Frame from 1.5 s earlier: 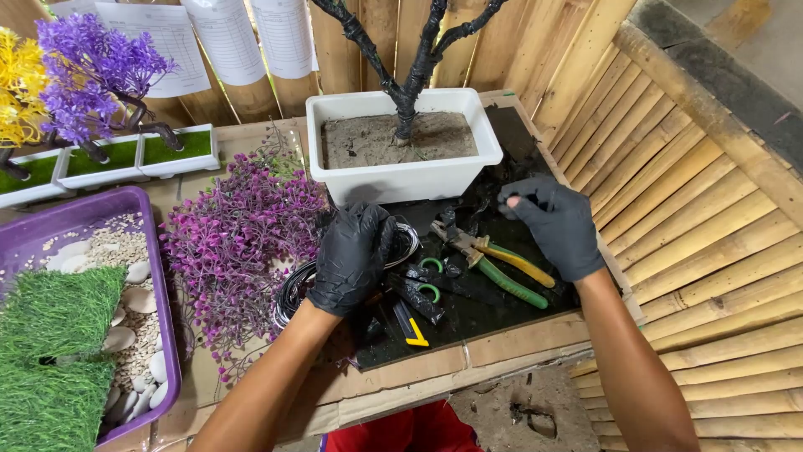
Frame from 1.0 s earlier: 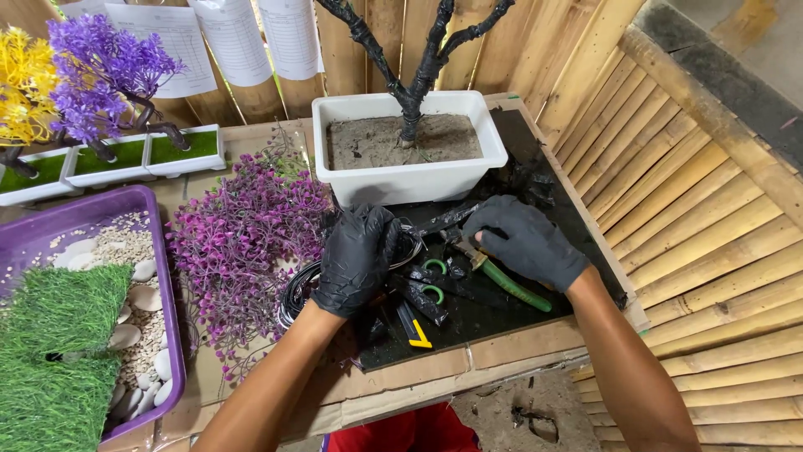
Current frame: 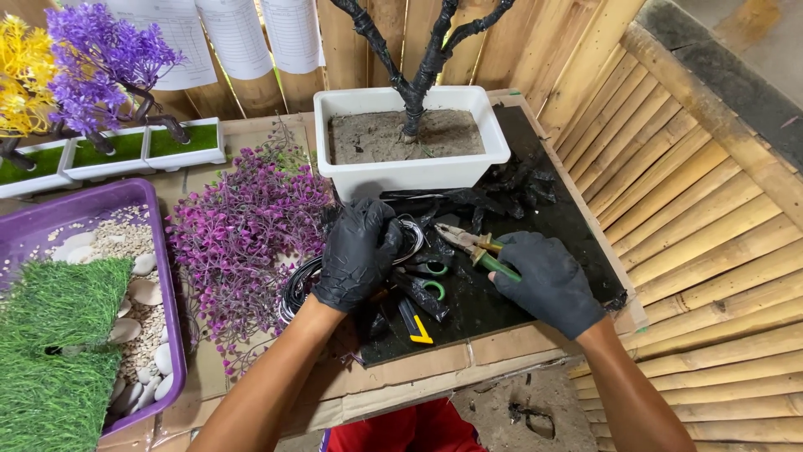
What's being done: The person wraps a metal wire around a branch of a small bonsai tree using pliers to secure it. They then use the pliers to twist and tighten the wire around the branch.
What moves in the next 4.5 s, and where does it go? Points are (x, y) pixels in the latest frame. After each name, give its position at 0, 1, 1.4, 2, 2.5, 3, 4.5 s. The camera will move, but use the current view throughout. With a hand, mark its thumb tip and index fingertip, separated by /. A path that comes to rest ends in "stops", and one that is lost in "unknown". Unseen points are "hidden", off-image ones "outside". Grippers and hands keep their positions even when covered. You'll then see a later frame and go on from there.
pliers with green and yellow handles: (483, 250) (476, 234) (476, 222) (439, 224) (426, 222) (428, 224) (419, 226)
left hand: (392, 223)/(392, 219) (375, 207)/(380, 206) (367, 203)/(376, 207) (370, 201)/(377, 206) (373, 196)/(384, 198) (375, 202)/(386, 205) (386, 209)/(388, 206)
right hand: (489, 271)/(500, 259) (476, 269)/(487, 251) (469, 251)/(475, 247) (436, 261)/(449, 239) (431, 254)/(440, 236) (435, 253)/(444, 242) (419, 252)/(433, 239)

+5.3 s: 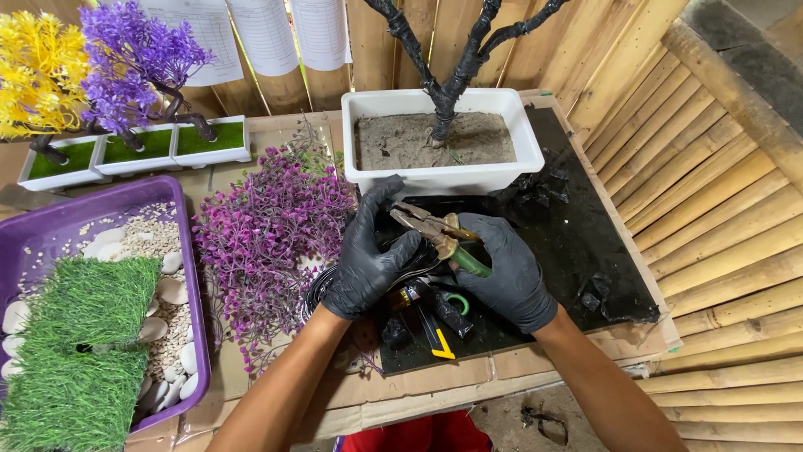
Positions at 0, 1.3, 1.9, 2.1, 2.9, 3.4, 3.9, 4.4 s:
coil of black wire: (369, 276) (371, 276) (372, 275) (371, 277) (355, 286) (349, 283) (353, 291) (364, 288)
left hand: (417, 230)/(395, 180) (424, 228)/(422, 214) (413, 228)/(401, 214) (428, 232)/(405, 210) (439, 236)/(447, 203) (451, 227)/(439, 214) (440, 239)/(443, 216) (436, 219)/(430, 222)
right hand: (443, 259)/(461, 215) (447, 261)/(459, 249) (449, 258)/(460, 246) (450, 260)/(455, 246) (448, 265)/(454, 241) (472, 235)/(480, 246) (451, 258)/(454, 233) (455, 250)/(465, 252)

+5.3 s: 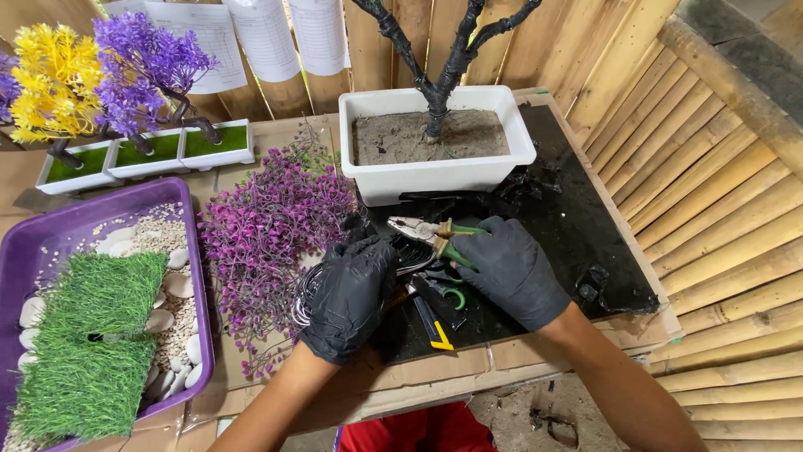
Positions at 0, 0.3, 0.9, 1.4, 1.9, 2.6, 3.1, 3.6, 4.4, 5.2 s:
coil of black wire: (356, 276) (356, 277) (377, 269) (362, 275) stops
short piece of black wire: hidden hidden (390, 223) (363, 154) (315, 46) (273, 16) outside outside outside outside
left hand: (398, 268)/(404, 244) (395, 260)/(398, 251) (382, 245)/(388, 232) (272, 117)/(264, 91) outside outside outside outside outside outside
right hand: (452, 264)/(451, 239) (451, 265)/(450, 240) (434, 234)/(439, 208) (378, 137)/(385, 130) (344, 27)/(341, 28) outside outside outside outside outside

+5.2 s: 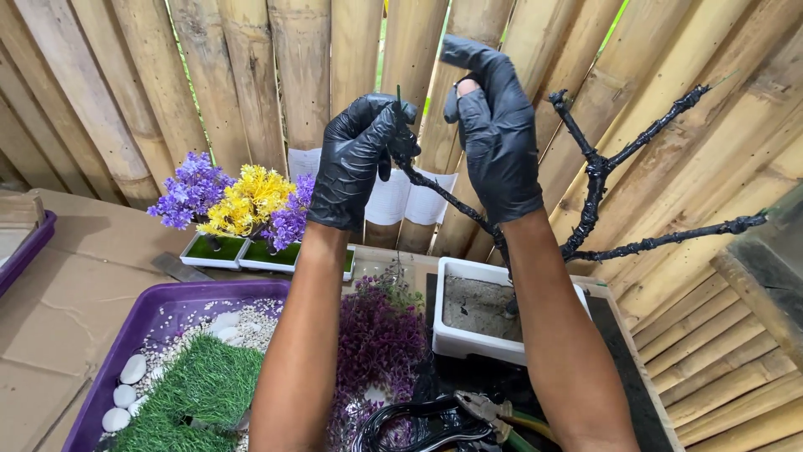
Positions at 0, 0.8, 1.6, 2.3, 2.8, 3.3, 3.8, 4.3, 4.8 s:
short piece of black wire: (459, 80) (399, 116) (409, 113) (408, 95) (407, 106) (405, 115) (397, 129) (405, 101) (403, 123)
left hand: (396, 110)/(410, 113) (408, 117)/(406, 133) (401, 129)/(397, 106) (401, 127)/(396, 104) (400, 128)/(394, 106) (396, 129)/(393, 112) (394, 144)/(396, 124) (394, 133)/(396, 126) (397, 135)/(398, 123)
right hand: (468, 81)/(450, 48) (396, 116)/(390, 108) (418, 110)/(434, 103) (420, 75)/(418, 76) (424, 98)/(423, 92) (420, 123)/(420, 122) (413, 145)/(408, 144) (406, 100)/(426, 88) (416, 125)/(417, 122)

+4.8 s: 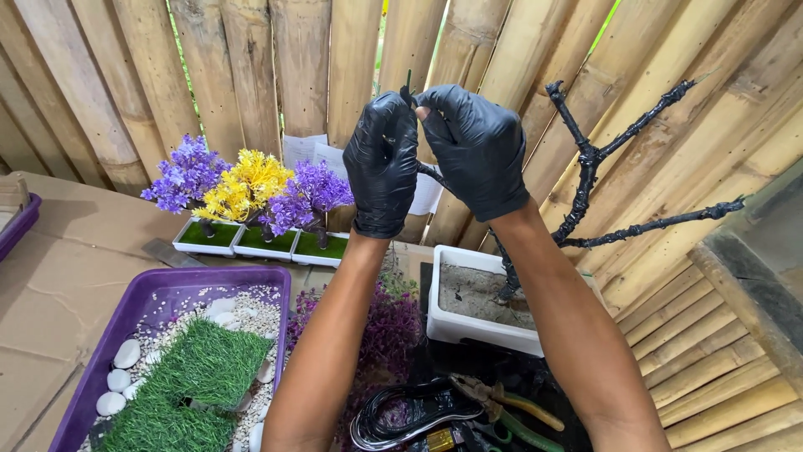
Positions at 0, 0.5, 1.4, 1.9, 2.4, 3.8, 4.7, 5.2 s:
short piece of black wire: (412, 103) (405, 110) (403, 112) (410, 116) (414, 116) (408, 123) stops
left hand: (405, 116)/(406, 104) (404, 116)/(399, 102) (400, 116)/(399, 103) (402, 108)/(401, 108) (400, 105)/(408, 92) (399, 110)/(398, 110) (388, 115)/(390, 110) (393, 114)/(394, 90)
right hand: (425, 105)/(426, 102) (411, 108)/(414, 116) (469, 93)/(453, 91) (465, 123)/(472, 132) (454, 145)/(435, 139) (422, 113)/(420, 105) (415, 107)/(415, 109) (415, 106)/(414, 108)

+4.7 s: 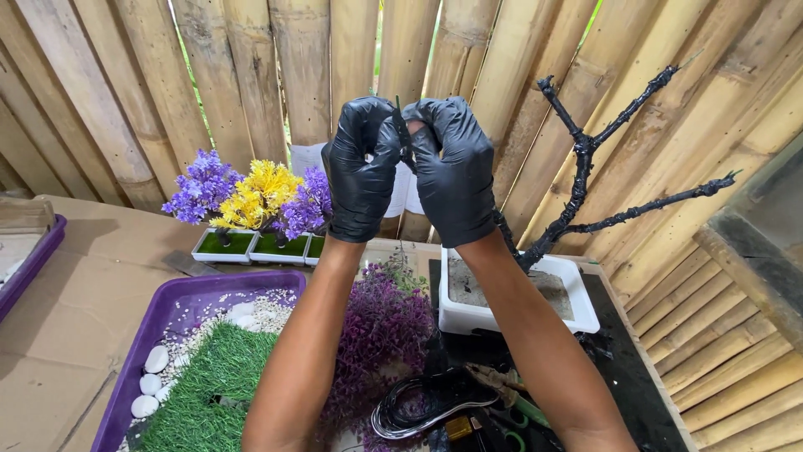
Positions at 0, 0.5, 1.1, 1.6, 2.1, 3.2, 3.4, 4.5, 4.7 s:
short piece of black wire: (403, 128) (402, 125) (398, 132) (395, 133) (389, 130) (392, 144) (399, 145) (388, 147) (381, 148)
left hand: (386, 120)/(387, 116) (389, 119)/(389, 97) (396, 124)/(390, 110) (389, 124)/(391, 116) (383, 129)/(385, 117) (390, 140)/(388, 131) (392, 140)/(390, 136) (394, 119)/(385, 137) (382, 121)/(371, 133)
right hand: (410, 112)/(409, 114) (409, 110)/(409, 112) (401, 120)/(407, 119) (395, 120)/(405, 122) (393, 119)/(405, 121) (409, 136)/(402, 132) (409, 137)/(410, 137) (385, 155)/(382, 158) (373, 145)/(368, 141)

